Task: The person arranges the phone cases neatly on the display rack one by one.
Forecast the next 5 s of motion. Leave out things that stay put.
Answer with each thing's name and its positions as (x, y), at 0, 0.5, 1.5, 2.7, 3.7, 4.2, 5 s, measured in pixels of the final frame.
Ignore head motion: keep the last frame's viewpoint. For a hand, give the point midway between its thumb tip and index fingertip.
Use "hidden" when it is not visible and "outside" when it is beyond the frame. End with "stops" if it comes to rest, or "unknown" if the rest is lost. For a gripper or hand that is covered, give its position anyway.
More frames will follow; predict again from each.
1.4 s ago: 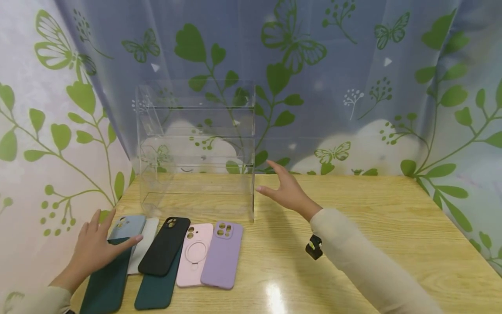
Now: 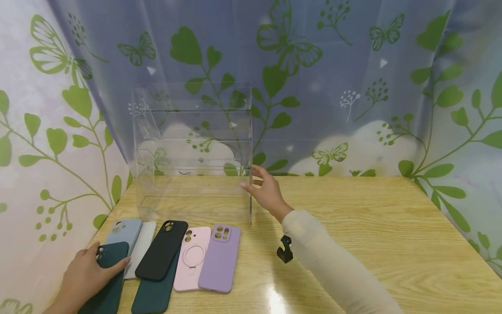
dark green phone case: (107, 279) (103, 274) (111, 173) (134, 70) (151, 76) (157, 76) (166, 81)
left hand: (120, 247) (118, 238) (115, 148) (131, 45) (149, 61) (157, 62) (167, 71)

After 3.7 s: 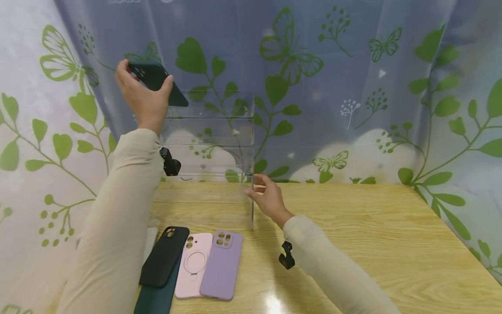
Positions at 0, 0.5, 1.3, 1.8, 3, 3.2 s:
dark green phone case: (158, 84) (164, 84) (172, 88) (177, 84) (177, 81) (179, 80)
left hand: (157, 69) (164, 70) (173, 79) (193, 89) (201, 92) (203, 92)

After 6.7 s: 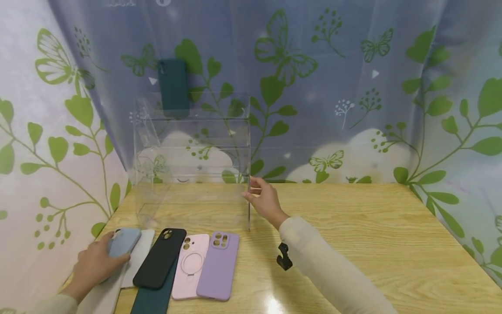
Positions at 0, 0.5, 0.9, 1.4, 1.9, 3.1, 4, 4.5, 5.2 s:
light blue phone case: (118, 248) (119, 224) (126, 190) (138, 152) (145, 99) (187, 69) (197, 85) (199, 88) (203, 87)
left hand: (129, 237) (127, 207) (130, 176) (142, 144) (151, 94) (189, 66) (195, 81) (199, 82) (207, 83)

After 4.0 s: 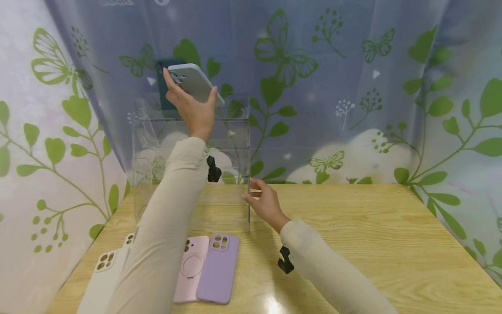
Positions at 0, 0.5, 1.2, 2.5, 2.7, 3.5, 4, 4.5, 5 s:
light blue phone case: (196, 85) (198, 88) (202, 87) (209, 86) stops
left hand: (194, 81) (199, 82) (207, 83) (222, 102) (219, 97) (174, 136) (142, 193) (127, 249) (128, 256)

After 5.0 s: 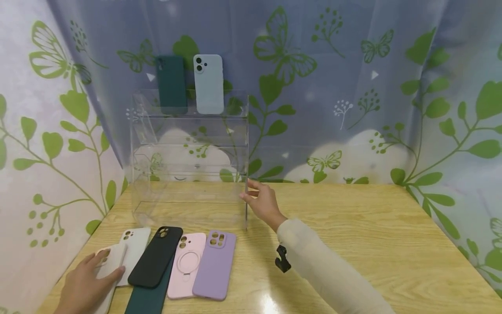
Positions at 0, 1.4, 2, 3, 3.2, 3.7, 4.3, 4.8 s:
cream phone case: (103, 279) (97, 269) (93, 230) (97, 141) (106, 125) (137, 99) (157, 94) (165, 105)
left hand: (125, 252) (113, 241) (105, 205) (105, 122) (113, 107) (138, 81) (156, 78) (164, 91)

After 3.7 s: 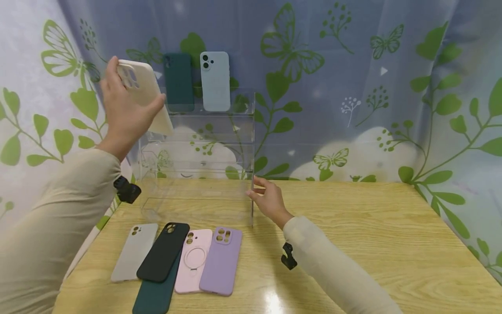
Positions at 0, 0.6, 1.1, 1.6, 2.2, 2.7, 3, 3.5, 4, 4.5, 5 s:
cream phone case: (147, 97) (165, 92) (172, 103) (177, 110) stops
left hand: (147, 79) (163, 76) (171, 89) (178, 94) (184, 95) (191, 110) (190, 113) (188, 113) (184, 113) (171, 123) (154, 165)

